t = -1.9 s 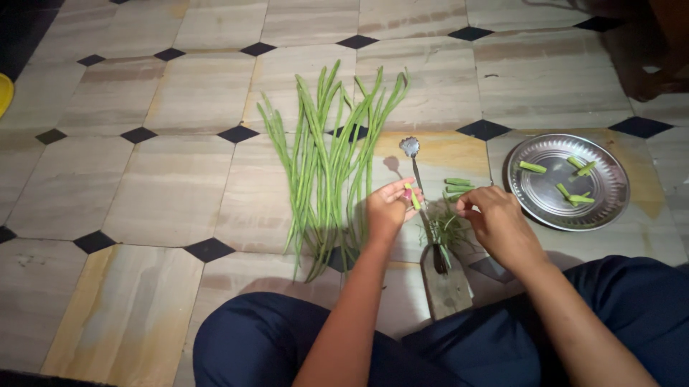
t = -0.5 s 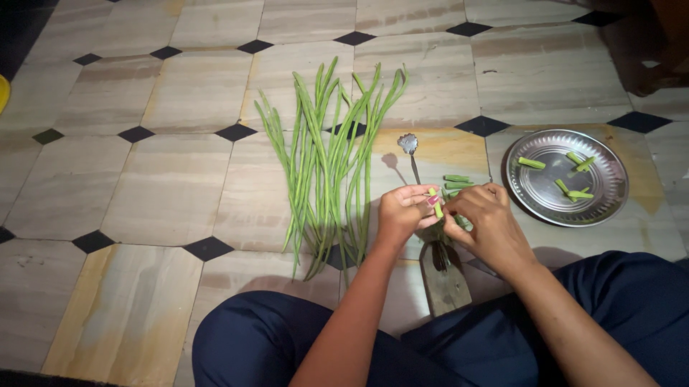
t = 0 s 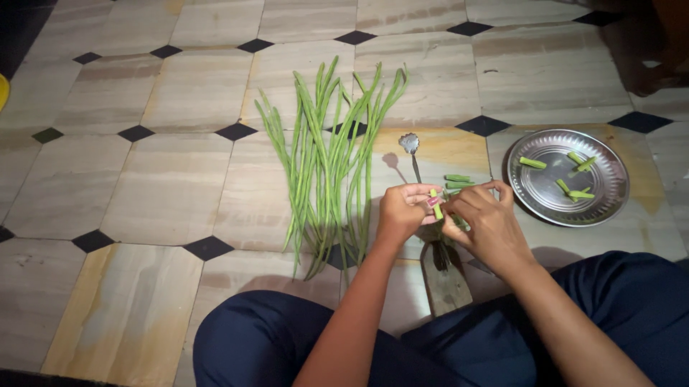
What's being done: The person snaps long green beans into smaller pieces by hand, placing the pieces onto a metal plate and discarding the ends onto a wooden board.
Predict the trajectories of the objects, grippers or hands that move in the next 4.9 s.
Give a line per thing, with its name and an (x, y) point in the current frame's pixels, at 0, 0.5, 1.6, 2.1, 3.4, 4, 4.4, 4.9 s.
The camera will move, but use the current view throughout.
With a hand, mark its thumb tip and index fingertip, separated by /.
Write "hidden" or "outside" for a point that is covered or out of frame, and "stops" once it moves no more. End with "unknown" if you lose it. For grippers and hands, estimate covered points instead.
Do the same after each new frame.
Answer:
short green pod piece: (436, 206) (442, 215) (441, 218) (440, 218) (436, 215) (409, 196) (425, 198) (435, 202)
left hand: (434, 203)/(439, 190) (444, 207)/(450, 202) (438, 212)/(447, 207) (441, 211)/(449, 208) (432, 204)/(438, 200) (401, 187)/(406, 179) (421, 192)/(425, 184) (435, 197)/(438, 184)
right hand: (442, 223)/(447, 210) (460, 204)/(467, 199) (454, 212)/(456, 204) (451, 214)/(454, 205) (453, 220)/(445, 208) (473, 210)/(470, 203) (449, 216)/(445, 208) (445, 219)/(446, 212)

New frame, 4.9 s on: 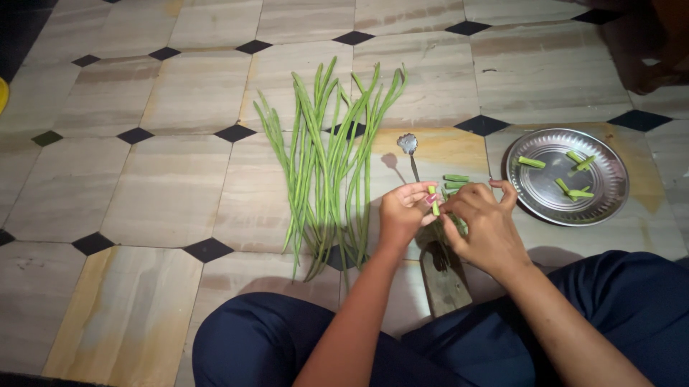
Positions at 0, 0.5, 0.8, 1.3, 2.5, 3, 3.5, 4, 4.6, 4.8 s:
short green pod piece: (434, 202) (436, 205) (436, 206) (440, 206) (438, 212) (441, 215) (441, 220) (438, 210) (417, 197) (428, 205)
left hand: (433, 197)/(436, 185) (433, 203)/(436, 190) (435, 204)/(440, 192) (432, 212)/(443, 189) (437, 212)/(447, 201) (435, 219)/(447, 202) (440, 220)/(448, 207) (432, 216)/(439, 200) (412, 204)/(418, 183) (422, 212)/(429, 189)
right hand: (443, 220)/(444, 212) (442, 222)/(445, 216) (440, 227)/(443, 218) (440, 230)/(446, 217) (470, 208)/(479, 209) (452, 209)/(454, 200) (448, 212)/(455, 207) (452, 216)/(451, 213) (470, 218)/(474, 217) (469, 218)/(466, 213)

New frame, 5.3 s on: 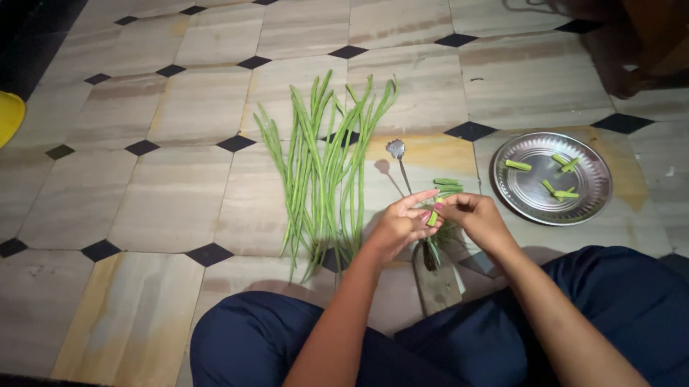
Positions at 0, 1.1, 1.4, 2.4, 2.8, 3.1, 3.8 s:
short green pod piece: (435, 213) (420, 201) (421, 203) (426, 207) (436, 216) stops
left hand: (430, 213)/(435, 193) (424, 210)/(419, 185) (425, 211)/(419, 186) (425, 217)/(418, 184) (431, 226)/(427, 188) (425, 226)/(422, 187) (431, 218)/(438, 197)
right hand: (442, 209)/(438, 209) (428, 219)/(429, 209) (428, 218)/(430, 207) (432, 223)/(438, 214) (462, 194)/(468, 188) (460, 209)/(458, 206) (451, 210)/(444, 211)

